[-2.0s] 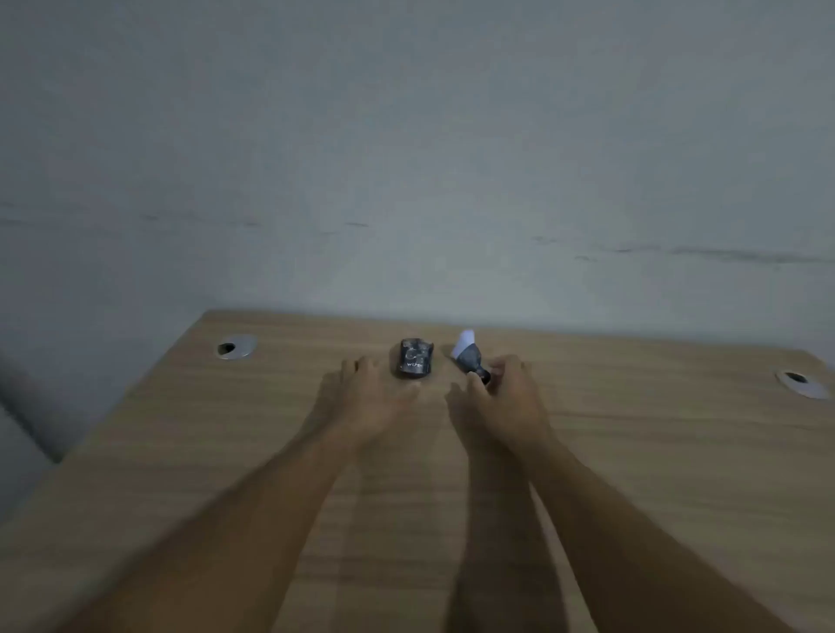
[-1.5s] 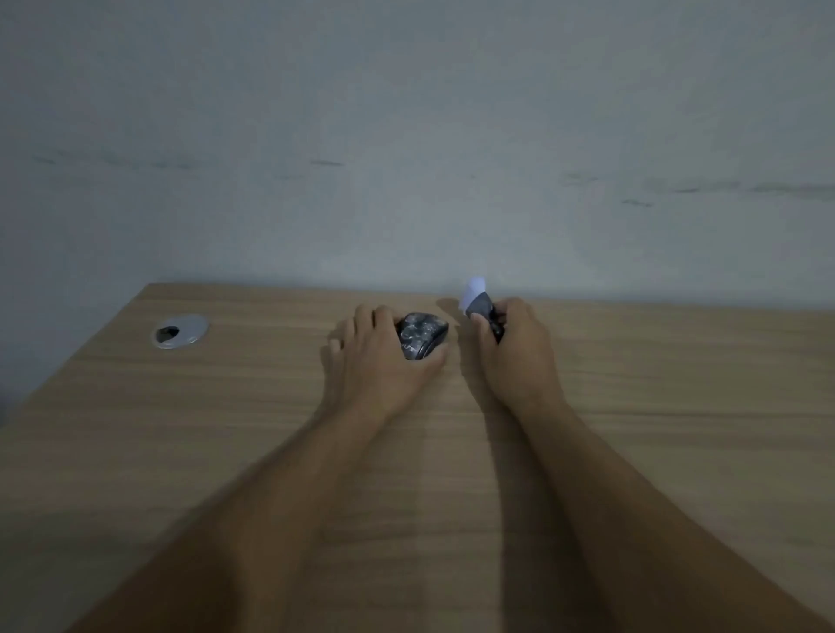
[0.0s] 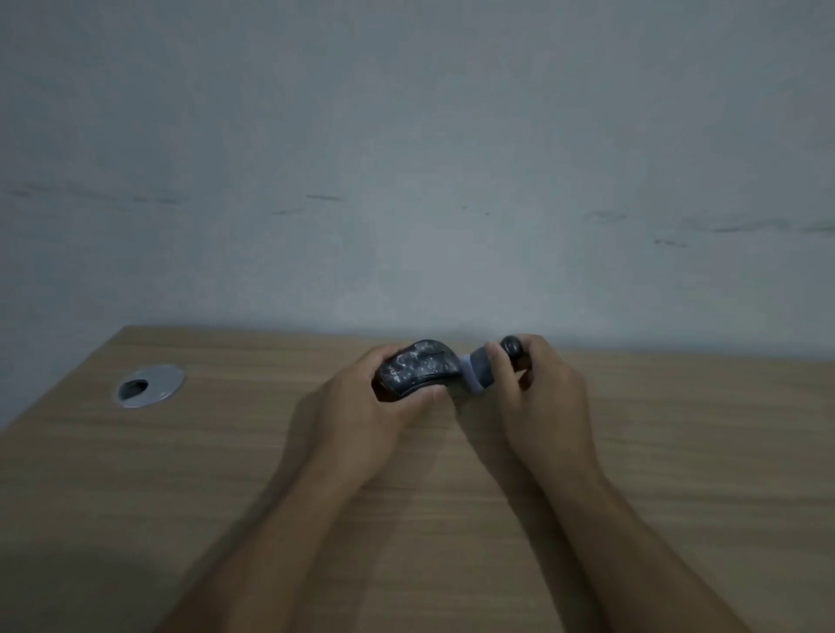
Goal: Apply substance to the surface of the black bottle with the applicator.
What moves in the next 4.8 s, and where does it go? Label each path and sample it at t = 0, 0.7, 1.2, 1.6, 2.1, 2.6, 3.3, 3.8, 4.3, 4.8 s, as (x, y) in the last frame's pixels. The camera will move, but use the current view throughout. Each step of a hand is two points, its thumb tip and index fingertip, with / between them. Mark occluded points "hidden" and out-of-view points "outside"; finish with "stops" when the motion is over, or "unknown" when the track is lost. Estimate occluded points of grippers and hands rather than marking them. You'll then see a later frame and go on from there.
black computer mouse: (417, 368) (420, 365) (425, 374) (426, 370) (420, 367) (424, 367) (431, 375) (433, 370) (430, 377) (434, 388)
black-handled brush with pale bristles: (488, 364) (483, 340) (478, 352) (489, 347) (483, 359) (490, 355) (483, 348) (505, 363) (503, 360) (486, 354)
left hand: (441, 389)/(420, 354) (440, 393)/(423, 352) (445, 396)/(426, 347) (448, 391)/(427, 345) (445, 386)/(423, 351) (448, 387)/(425, 350) (455, 398)/(433, 351) (457, 396)/(433, 345) (452, 401)/(431, 350) (455, 413)/(435, 360)
right hand: (498, 344)/(501, 354) (499, 333)/(498, 338) (493, 344)/(490, 344) (506, 336)/(504, 344) (498, 345)/(497, 361) (503, 340)/(502, 350) (494, 341)/(492, 338) (517, 347)/(518, 359) (522, 349)/(521, 363) (507, 350)/(505, 351)

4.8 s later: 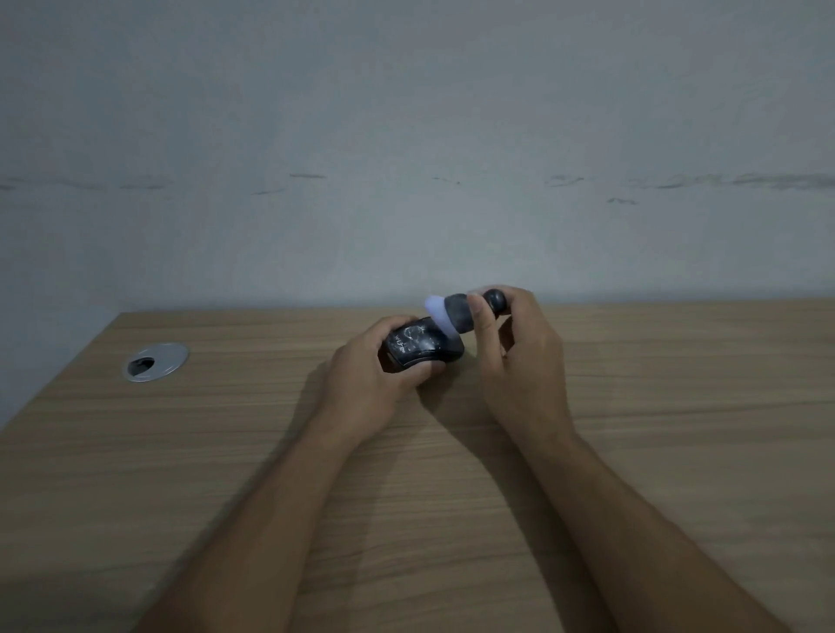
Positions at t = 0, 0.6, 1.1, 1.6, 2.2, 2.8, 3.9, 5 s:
black computer mouse: (421, 343) (415, 336) (414, 325) (417, 326) (421, 335) (415, 329) (419, 330) (397, 330)
black-handled brush with pale bristles: (465, 309) (472, 323) (478, 311) (492, 302) (454, 311) (453, 311) (461, 311) (429, 318)
left hand: (441, 364)/(421, 321) (438, 355)/(413, 315) (423, 343)/(408, 306) (429, 348)/(413, 308) (437, 358)/(420, 312) (432, 350)/(412, 308) (425, 360)/(419, 308) (429, 339)/(406, 322)
right hand: (482, 304)/(481, 306) (484, 314)/(487, 317) (493, 302)/(494, 304) (510, 293)/(508, 299) (474, 301)/(476, 301) (468, 303)/(469, 304) (479, 301)/(477, 301) (450, 315)/(444, 306)

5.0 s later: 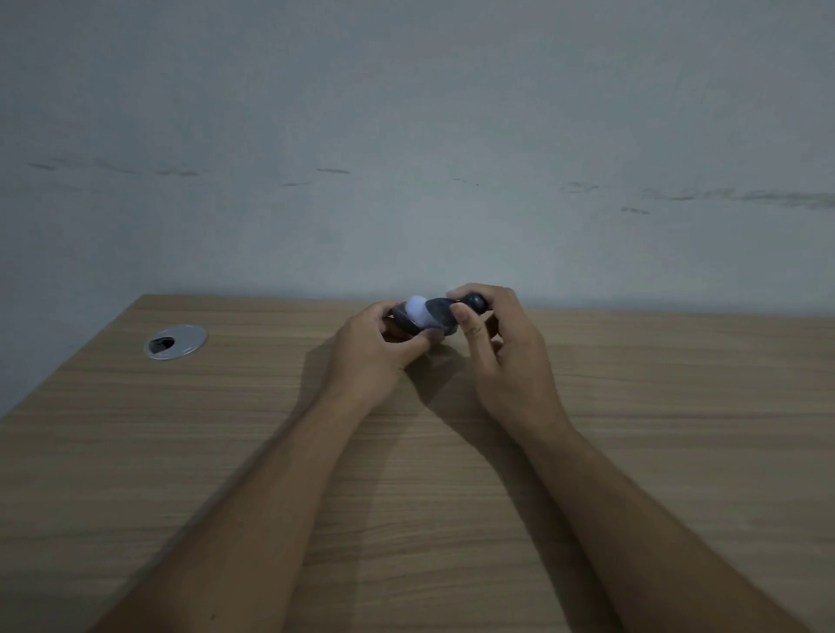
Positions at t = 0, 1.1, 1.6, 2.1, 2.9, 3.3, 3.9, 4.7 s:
black computer mouse: (411, 322) (438, 332) (434, 332) (436, 327) (421, 319) (420, 315) (416, 317) (424, 309)
black-handled brush with pale bristles: (444, 311) (476, 309) (475, 312) (484, 311) (465, 310) (460, 315) stops
left hand: (442, 332)/(419, 316) (432, 352)/(441, 292) (429, 350)/(439, 285) (440, 353)/(430, 292) (442, 334)/(422, 320) (433, 345)/(422, 299) (425, 347)/(415, 292) (438, 340)/(424, 284)
right hand: (464, 309)/(458, 300) (498, 290)/(491, 301) (497, 292)/(489, 304) (502, 295)/(494, 307) (489, 298)/(477, 311) (485, 294)/(475, 313) (479, 294)/(477, 301) (479, 293)/(477, 303)

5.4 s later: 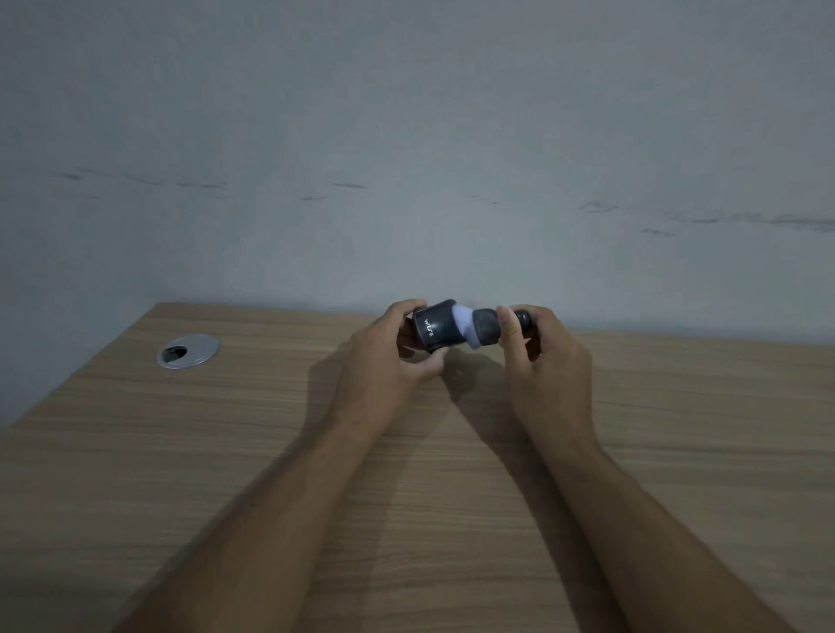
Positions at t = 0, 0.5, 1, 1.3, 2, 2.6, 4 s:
black-handled brush with pale bristles: (489, 325) (479, 324) (482, 326) (508, 316) (482, 327) (499, 325) (477, 327)
left hand: (446, 355)/(429, 305) (434, 353)/(425, 304) (418, 358)/(438, 317) (422, 360)/(450, 312) (418, 359)/(431, 310) (443, 347)/(426, 304) (413, 304)/(416, 338)
right hand: (509, 315)/(504, 322) (499, 316)/(495, 322) (503, 316)/(501, 327) (523, 308)/(522, 317) (508, 313)/(502, 323) (520, 313)/(516, 325) (496, 323)/(491, 327)

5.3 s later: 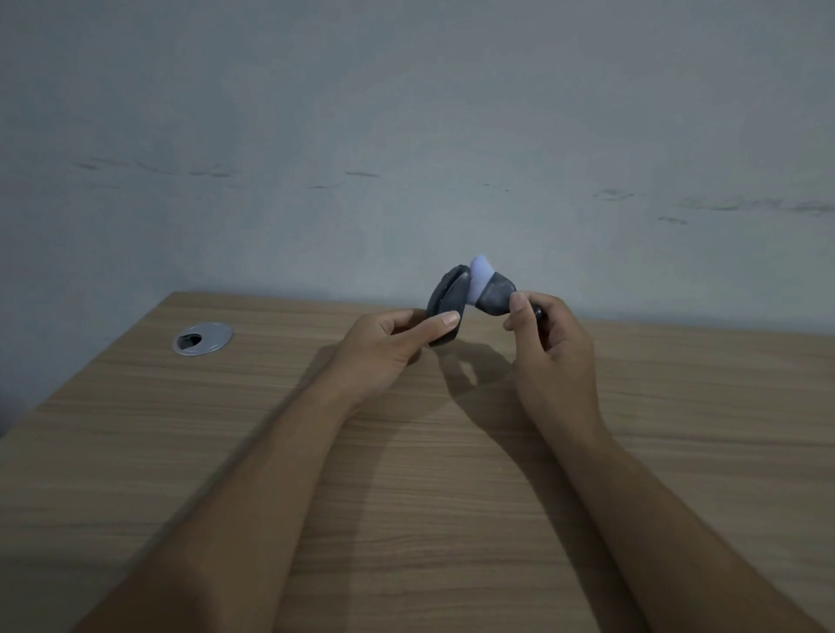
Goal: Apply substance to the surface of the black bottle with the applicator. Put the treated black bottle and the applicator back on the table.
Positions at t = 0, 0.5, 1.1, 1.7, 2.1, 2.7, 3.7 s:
black computer mouse: (447, 301) (441, 304) (436, 325) (434, 312) (454, 324) (440, 334) (446, 347)
black-handled brush with pale bristles: (498, 294) (498, 314) (464, 321) (455, 335) (486, 305) (488, 327) (512, 339)
left hand: (449, 309)/(453, 322) (445, 335)/(444, 304) (445, 355)/(442, 304) (415, 350)/(426, 295) (452, 353)/(451, 296) (454, 363)/(423, 324) (476, 370)/(429, 351)
right hand: (522, 300)/(507, 309) (517, 304)/(513, 309) (486, 312)/(483, 311) (471, 319)/(478, 321) (505, 306)/(506, 299) (508, 315)/(505, 322) (514, 334)/(515, 331)

